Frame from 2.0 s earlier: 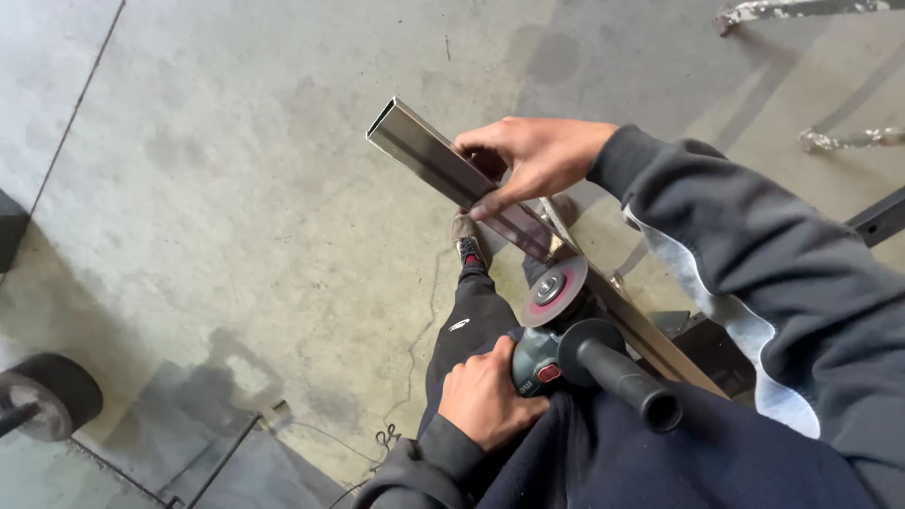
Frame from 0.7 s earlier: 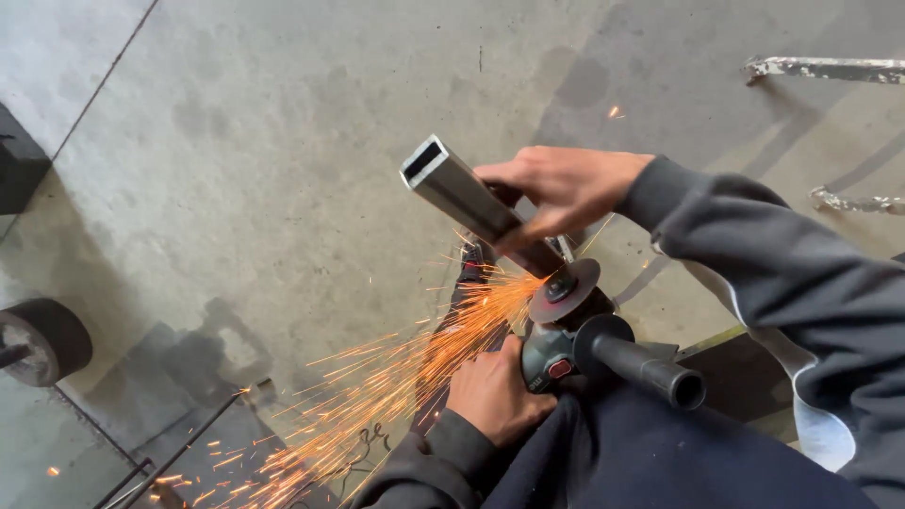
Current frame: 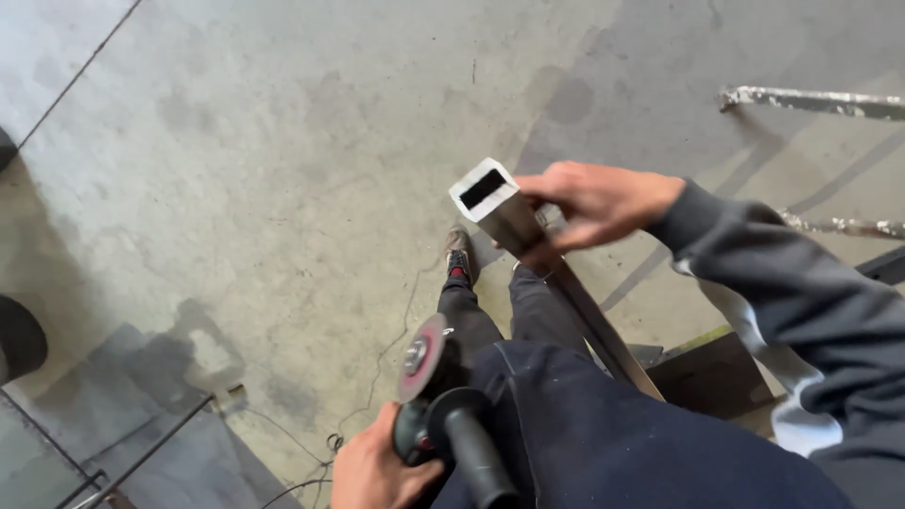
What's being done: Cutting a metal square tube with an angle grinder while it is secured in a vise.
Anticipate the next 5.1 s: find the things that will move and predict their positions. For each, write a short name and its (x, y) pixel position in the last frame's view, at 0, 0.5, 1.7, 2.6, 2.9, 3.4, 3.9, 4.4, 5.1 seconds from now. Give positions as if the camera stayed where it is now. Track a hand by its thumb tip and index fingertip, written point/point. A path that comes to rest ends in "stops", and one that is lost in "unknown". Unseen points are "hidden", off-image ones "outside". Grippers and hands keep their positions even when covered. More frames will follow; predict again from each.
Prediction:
angle grinder: (424, 424) (421, 398) (422, 383) (440, 361) (434, 364) (424, 352) (416, 336) (420, 341) (428, 338)
short metal square tube: (512, 221) (496, 174) (531, 154) (806, 231) (817, 258) (510, 125) (699, 119) (607, 102) (575, 69)
left hand: (431, 465)/(408, 426) (434, 437)/(412, 405) (421, 405)/(416, 399) (450, 405)/(437, 371) (446, 413)/(430, 370) (433, 401)/(421, 359) (427, 384)/(415, 346) (424, 388)/(414, 348) (434, 384)/(424, 342)
right hand: (536, 265)/(502, 224) (508, 215)/(490, 187) (507, 181)/(518, 171) (836, 226)/(835, 216) (808, 263)/(844, 234) (509, 162)/(518, 130) (640, 115)/(677, 101) (569, 110)/(578, 103) (529, 11)/(541, 48)

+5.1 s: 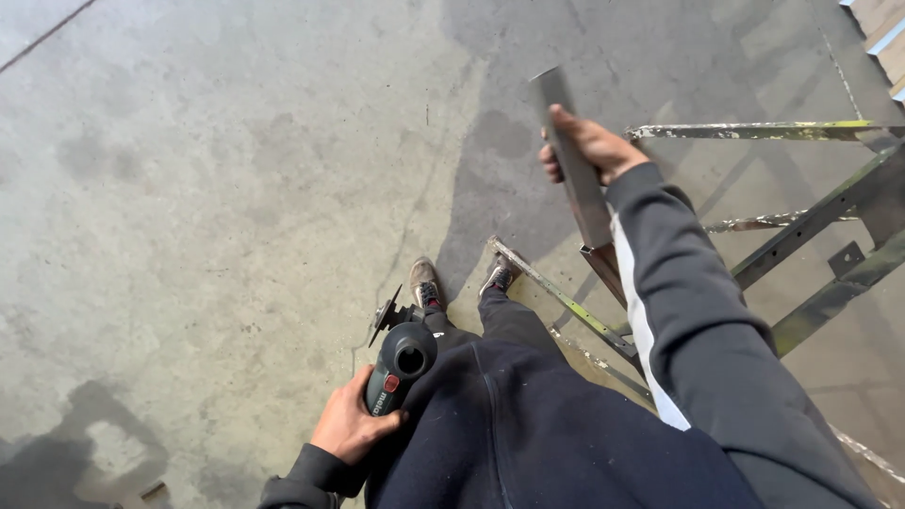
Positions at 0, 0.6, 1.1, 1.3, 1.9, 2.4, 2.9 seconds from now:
angle grinder: (396, 372) (411, 377) (419, 387) (410, 398) (372, 460) outside (408, 460)
short metal square tube: (573, 158) (488, 207) (469, 211) (517, 190) (555, 232) (566, 245) (563, 213)
left hand: (399, 419)/(389, 377) (416, 419)/(409, 381) (423, 432)/(415, 393) (414, 444)/(408, 406) (415, 499)/(376, 482) outside (436, 476)/(425, 486)
right hand: (555, 109)/(545, 138) (582, 216)/(562, 205) (551, 241)/(560, 227) (562, 204)/(565, 205) unknown

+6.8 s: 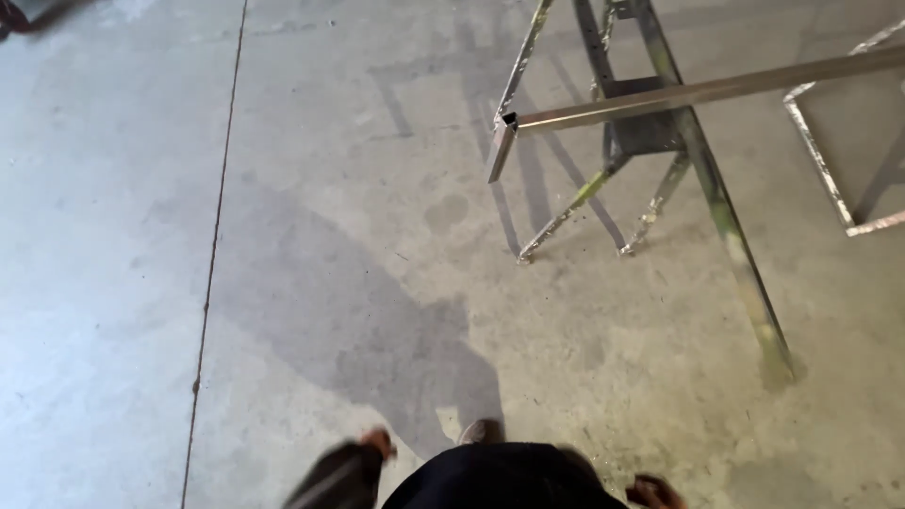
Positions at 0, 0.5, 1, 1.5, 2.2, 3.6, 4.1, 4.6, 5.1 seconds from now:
short metal square tube: (502, 150) (502, 150) (506, 115) (471, 66) (558, 87) (551, 359) outside outside hidden
long metal square tube: (707, 92) (707, 92) (659, 257) (655, 229) (699, 250) hidden hidden hidden hidden
left hand: (372, 407)/(365, 396) (463, 252)/(471, 229) (517, 241)/(525, 224) (489, 209)/(489, 203) (543, 252)/(554, 239) (485, 371)/(465, 374) (409, 488)/(389, 498) outside outside
right hand: (631, 472)/(627, 465) (541, 306)/(554, 289) (575, 256)/(585, 251) (576, 247)/(574, 230) (588, 257)/(608, 230) (514, 395)/(520, 431) outside outside outside

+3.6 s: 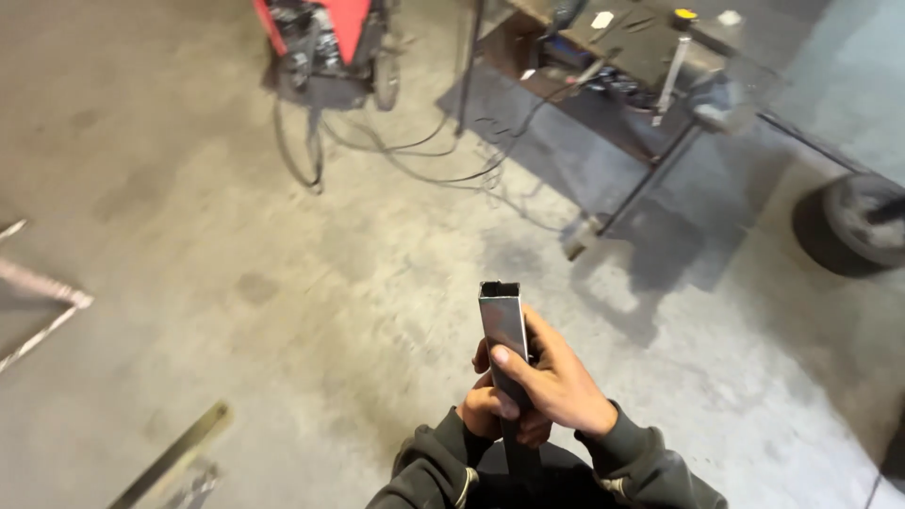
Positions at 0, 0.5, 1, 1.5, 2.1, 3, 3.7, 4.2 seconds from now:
short metal square tube: (509, 361) (628, 217) (738, 17) outside outside outside outside outside
left hand: (504, 406)/(531, 399) (569, 284)/(578, 281) (616, 95)/(616, 109) (717, 7)/outside (674, 29)/(712, 11) (726, 36)/(749, 13) (793, 37)/(795, 25) outside
right hand: (498, 354)/(484, 318) (635, 230)/(624, 214) (674, 122)/(697, 109) outside/(751, 6) (725, 9)/(736, 16) (759, 48)/(754, 51) outside (740, 43)/(788, 4)

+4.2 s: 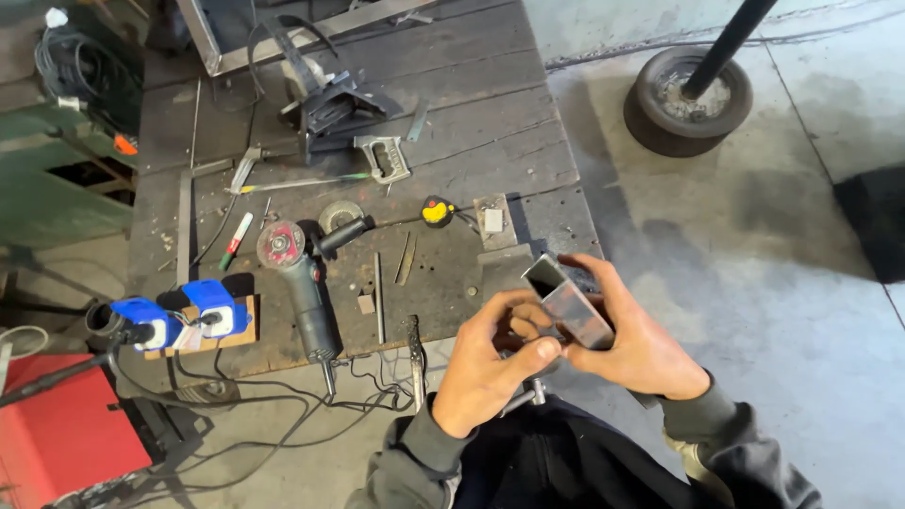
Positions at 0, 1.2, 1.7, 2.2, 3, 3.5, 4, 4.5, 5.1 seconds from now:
angle grinder: (304, 287) (304, 287) (304, 287) (304, 287) (304, 287) (304, 287) (304, 287) (330, 281) (323, 289)
short metal square tube: (568, 303) (515, 322) (511, 319) (504, 328) (539, 358) (543, 370) (542, 371) (562, 363) (557, 333)
left hand: (550, 349)/(543, 309) (484, 335)/(481, 310) (487, 335)/(472, 324) (497, 323)/(476, 338) (500, 332)/(488, 338) (501, 340)/(494, 345) (509, 349)/(489, 357) (351, 293)/(313, 302) (426, 328)/(446, 320)
right hand: (571, 358)/(566, 258) (539, 350)/(532, 305) (522, 350)/(507, 311) (518, 349)/(513, 323) (527, 337)/(516, 358) (540, 345)/(525, 370) (548, 360)/(531, 359) (559, 352)/(530, 337) (532, 354)/(527, 313)

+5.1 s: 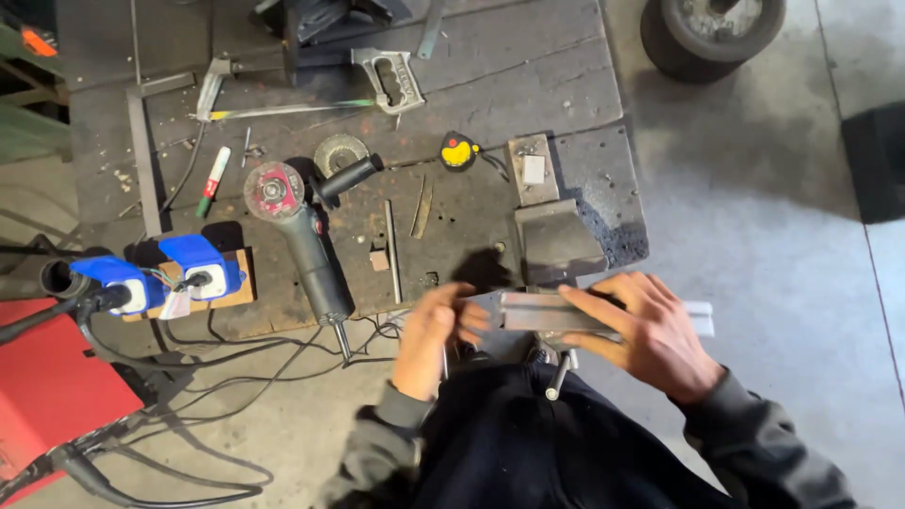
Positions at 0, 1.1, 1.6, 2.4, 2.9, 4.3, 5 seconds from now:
short metal square tube: (601, 314) (572, 294) (568, 297) (543, 301) (557, 300) (668, 263) (612, 285)
metal vise handle: (560, 376) (560, 376) (560, 376) (582, 373) (527, 369) (538, 360) (538, 360)
left hand: (441, 302)/(458, 286) (531, 327)/(501, 295) (527, 307)/(510, 318) (636, 407)/(620, 349) (529, 400)/(509, 346) (542, 357)/(491, 311) (582, 303)/(571, 283)
right hand: (569, 335)/(566, 291) (552, 319)/(533, 288) (540, 321)/(531, 294) (536, 320)/(515, 287) (531, 318)/(508, 290) (702, 289)/(723, 240) (620, 293)/(620, 288)

